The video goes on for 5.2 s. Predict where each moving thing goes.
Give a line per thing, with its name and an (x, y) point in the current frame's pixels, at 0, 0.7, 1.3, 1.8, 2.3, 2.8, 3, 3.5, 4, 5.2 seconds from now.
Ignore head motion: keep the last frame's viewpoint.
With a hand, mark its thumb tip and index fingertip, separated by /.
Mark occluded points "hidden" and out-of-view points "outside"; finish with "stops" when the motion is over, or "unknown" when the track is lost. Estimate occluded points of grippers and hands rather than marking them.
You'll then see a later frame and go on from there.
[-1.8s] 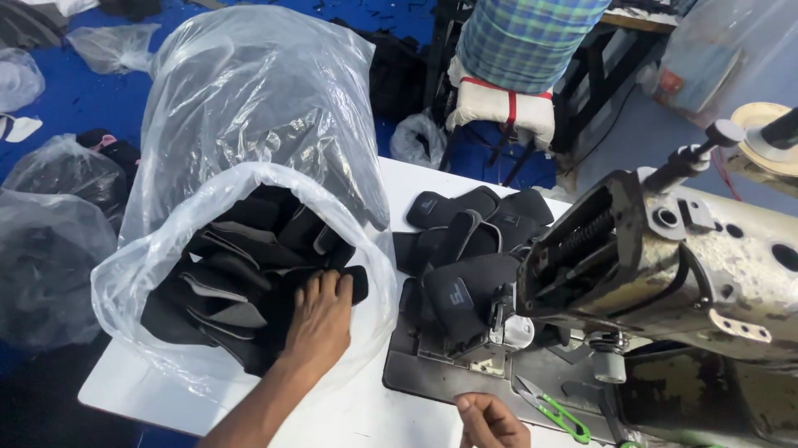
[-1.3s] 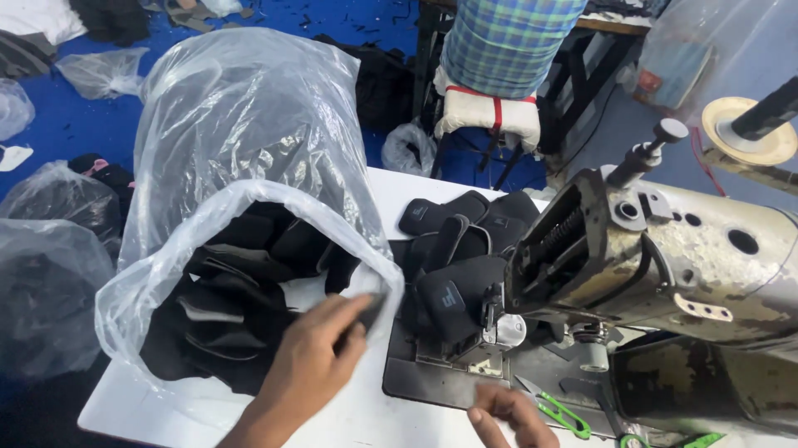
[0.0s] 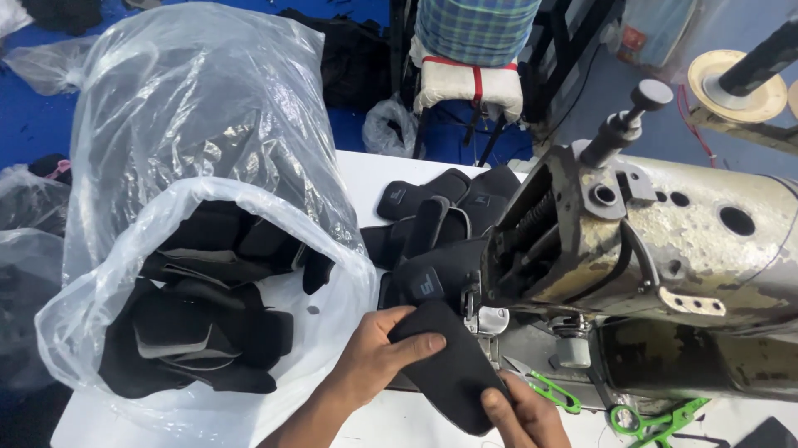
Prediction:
black padded fabric piece: (446, 366) (448, 328) (453, 295) (421, 300) (416, 331) (448, 329) (445, 315) (444, 290) (449, 297) (449, 297)
black padded fabric piece: hidden hidden hidden hidden hidden hidden hidden hidden (197, 323) (440, 388)
left hand: (440, 342)/(443, 332) (457, 289)/(458, 286) (469, 259)/(473, 253) (417, 280)/(421, 245) (391, 345)/(395, 331) (435, 369)/(438, 365) (433, 350)/(436, 340) (429, 317)/(411, 260) (240, 302)/(248, 287) (435, 424)/(438, 373)
right hand: (484, 395)/(477, 380) (460, 350)/(437, 365) (454, 323)/(430, 337) (466, 330)/(447, 338) (461, 331)/(446, 340) (476, 369)/(472, 359) (467, 373)/(463, 375) (450, 360)/(451, 371) (465, 390)/(462, 391) (468, 428)/(473, 397)

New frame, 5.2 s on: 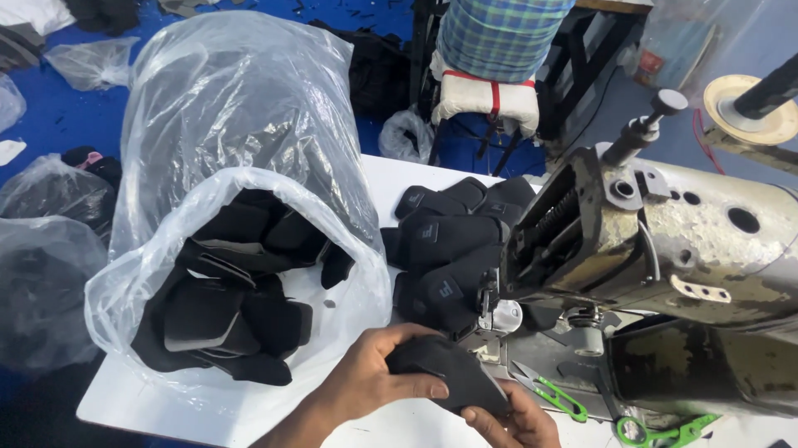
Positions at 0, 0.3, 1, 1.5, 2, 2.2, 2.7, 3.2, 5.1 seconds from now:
black padded fabric piece: (446, 372) (461, 356) (463, 315) (463, 294) (449, 272) (437, 289) (445, 326) (457, 308) (470, 286)
left hand: (443, 396)/(446, 353) (455, 347)/(458, 331) (470, 282)/(468, 278) (479, 264)/(478, 260) (453, 252)/(454, 239) (432, 276)/(435, 259) (431, 351)/(439, 330) (454, 323)/(459, 319) (394, 399)/(395, 386)
right hand: (472, 415)/(477, 386) (487, 394)/(485, 379) (475, 340)/(462, 351) (464, 328)/(451, 333) (465, 315)/(452, 325) (484, 322)/(468, 327) (486, 330)/(478, 327) (475, 365)/(470, 360) unknown

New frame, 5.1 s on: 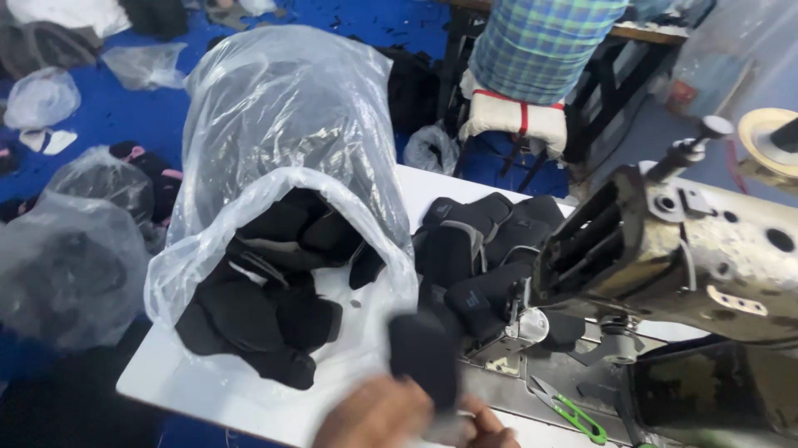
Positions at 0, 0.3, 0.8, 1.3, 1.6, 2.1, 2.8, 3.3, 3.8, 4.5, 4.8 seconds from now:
black padded fabric piece: (424, 358) (472, 405) (493, 382) (491, 346) (491, 339) (488, 320) (465, 289) (467, 331) (479, 333) (495, 286) (493, 297)
left hand: (408, 401)/(410, 387) (467, 433)/(456, 390) (497, 347)/(499, 343) (506, 290)/(499, 300) (508, 287)/(502, 294) (522, 278)/(515, 278) (475, 258)/(481, 230) (447, 338)/(456, 331) (477, 349)/(481, 348) (484, 293)/(455, 239) (440, 309)/(433, 289)

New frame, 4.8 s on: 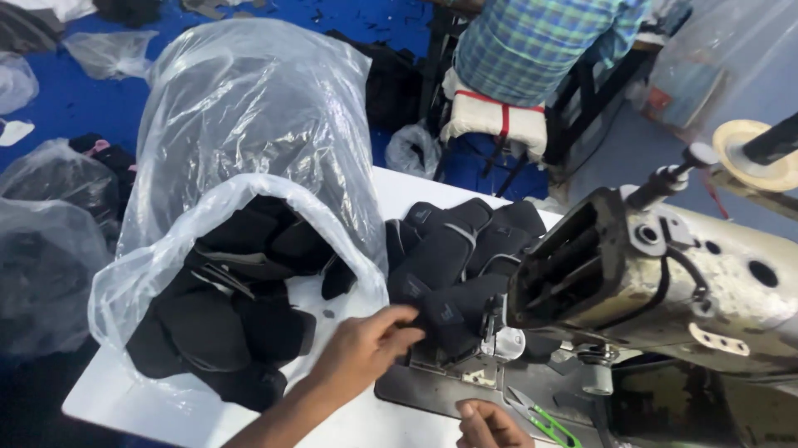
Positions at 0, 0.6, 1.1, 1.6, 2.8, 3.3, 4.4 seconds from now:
black padded fabric piece: (277, 331) (289, 339) (331, 339) (468, 417) (476, 349) (476, 328) (445, 312)
left hand: (410, 329)/(405, 307) (315, 326)/(324, 319) (352, 348)/(362, 327) (441, 397)/(447, 370) (485, 304)/(484, 304) (495, 293)/(492, 290) (437, 308)/(450, 281)
right hand: (464, 409)/(461, 409) (455, 417)/(457, 418) (448, 429)/(457, 411) (500, 422)/(506, 398) (493, 375)/(481, 372) (476, 355)/(457, 363) (488, 339)/(467, 353)

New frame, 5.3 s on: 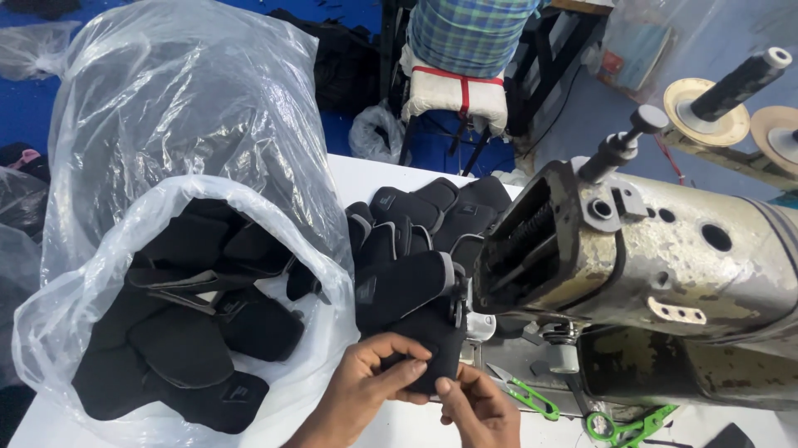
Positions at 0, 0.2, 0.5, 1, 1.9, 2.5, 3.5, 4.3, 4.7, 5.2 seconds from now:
black padded fabric piece: (421, 348) (423, 337) (420, 340) (432, 294) (432, 294) (432, 294) (432, 294) hidden hidden hidden
black padded fabric piece: (259, 324) (259, 324) (259, 324) (259, 324) (300, 341) (430, 391) (441, 338) (454, 299) (431, 291) (415, 328)
left hand: (419, 365)/(427, 362) (421, 349)/(428, 337) (420, 361)/(388, 294) (340, 294)/(332, 285) (308, 360)/(291, 328) (425, 380)/(424, 357) (454, 297)/(443, 297) (474, 270)/(464, 262) (436, 270)/(428, 252) (399, 325)/(409, 297)
right hand: (447, 382)/(445, 368) (448, 365)/(444, 361) (448, 372)/(442, 372) (447, 401)/(446, 400) (432, 424)/(435, 406) (451, 428)/(455, 392) (457, 365)/(445, 366) (449, 336)/(433, 339) (451, 333)/(436, 344) (447, 344)/(436, 351)

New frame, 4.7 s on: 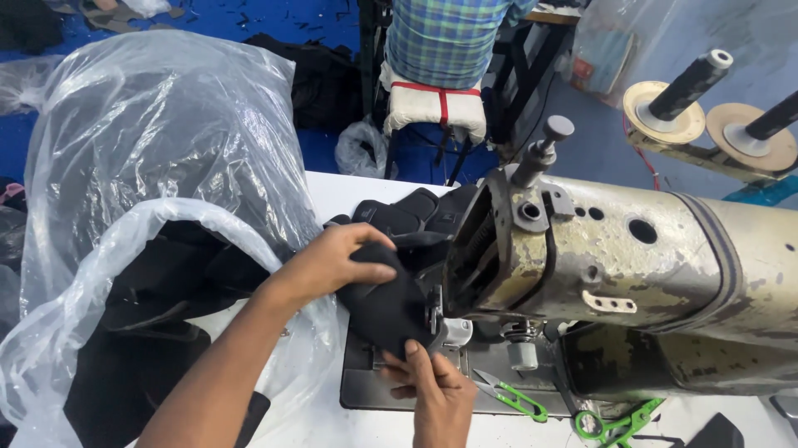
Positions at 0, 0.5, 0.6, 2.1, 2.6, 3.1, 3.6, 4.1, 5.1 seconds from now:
black padded fabric piece: (388, 302) (372, 341) (378, 365) (397, 303) stops
black padded fabric piece: (166, 373) (166, 373) (166, 373) (166, 373) (174, 364) (308, 362) (410, 413) (407, 401) (405, 337)
left hand: (393, 281)/(387, 264) (358, 338)/(369, 310) (358, 379)/(368, 362) (323, 309)/(319, 278) (171, 417)/(210, 375) (282, 393)/(307, 371) (355, 436)/(368, 378) (384, 380)/(390, 367) (409, 292)/(406, 298)
right hand: (414, 344)/(402, 355) (411, 355)/(401, 362) (419, 363)/(416, 358) unknown

